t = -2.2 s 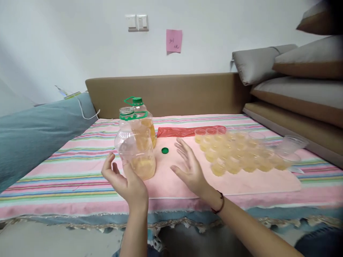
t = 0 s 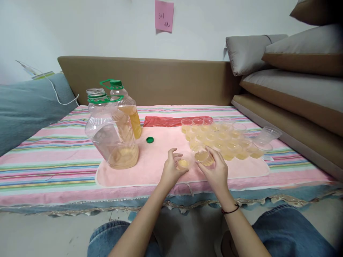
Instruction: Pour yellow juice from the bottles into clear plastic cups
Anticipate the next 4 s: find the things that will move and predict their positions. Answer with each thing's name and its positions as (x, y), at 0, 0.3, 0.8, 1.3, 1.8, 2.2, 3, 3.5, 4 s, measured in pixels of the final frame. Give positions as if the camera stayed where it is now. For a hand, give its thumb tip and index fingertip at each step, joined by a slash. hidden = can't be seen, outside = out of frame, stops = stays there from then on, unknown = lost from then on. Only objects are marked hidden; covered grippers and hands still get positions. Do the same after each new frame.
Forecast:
small clear plastic cup: (183, 163) (184, 163) (184, 163) (183, 163) (183, 163) (183, 163) (175, 158) stops
left hand: (189, 171)/(178, 151) (188, 172)/(179, 150) (188, 172)/(179, 151) (189, 172)/(179, 151) (188, 172)/(179, 150) (188, 171)/(179, 150) (180, 162)/(167, 145) stops

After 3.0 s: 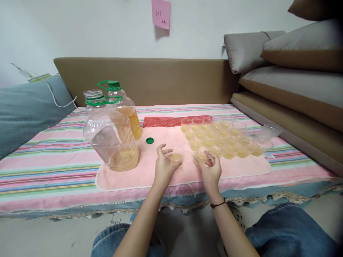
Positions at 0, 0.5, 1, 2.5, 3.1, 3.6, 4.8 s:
small clear plastic cup: (175, 158) (175, 158) (176, 159) (181, 156) (180, 159) (163, 160) (161, 157)
small clear plastic cup: hidden hidden hidden (269, 127) (246, 155) (184, 169) (177, 164)
left hand: (181, 162)/(167, 146) (181, 161)/(165, 145) (182, 160)/(166, 145) (186, 156)/(170, 144) (186, 160)/(170, 144) (171, 162)/(154, 145) (161, 163)/(162, 146)
right hand: (197, 157)/(207, 152) (198, 155)/(207, 151) (199, 157)/(208, 153) (267, 124)/(284, 112) (251, 161)/(260, 133) (179, 175)/(191, 154) (172, 169)/(179, 156)

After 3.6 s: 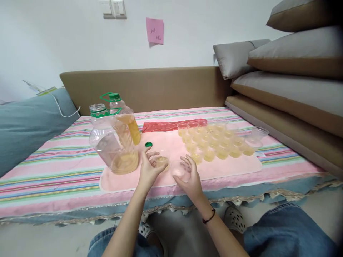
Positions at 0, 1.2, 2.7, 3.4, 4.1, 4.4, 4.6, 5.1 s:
left hand: (167, 163)/(152, 149) (159, 165)/(159, 150) (159, 166)/(164, 149) (159, 166)/(164, 149) (159, 166)/(164, 149) (159, 166)/(164, 149) (159, 166)/(164, 149) (162, 164)/(158, 150)
right hand: (175, 175)/(185, 156) (169, 170)/(175, 158) stops

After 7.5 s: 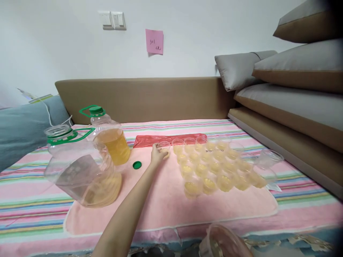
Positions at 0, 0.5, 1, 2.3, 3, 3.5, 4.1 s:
large uncapped plastic juice bottle with green handle: (82, 171) (82, 171) (82, 171) (82, 171) (82, 171) (87, 178) outside
small clear plastic cup: hidden hidden hidden (165, 192) (157, 202) stops
left hand: (163, 144)/(161, 142) (170, 150)/(161, 143) (164, 166)/(160, 157) (168, 200)/(157, 174) (50, 201)/(56, 191) (49, 202)/(70, 190) outside/(191, 212)

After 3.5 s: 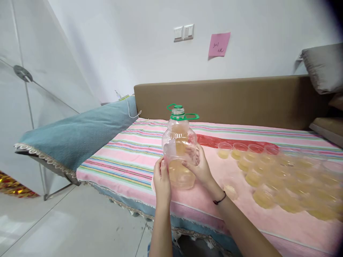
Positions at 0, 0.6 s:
large uncapped plastic juice bottle with green handle: (180, 152) outside
left hand: (162, 161)/(166, 158) outside/(299, 205)

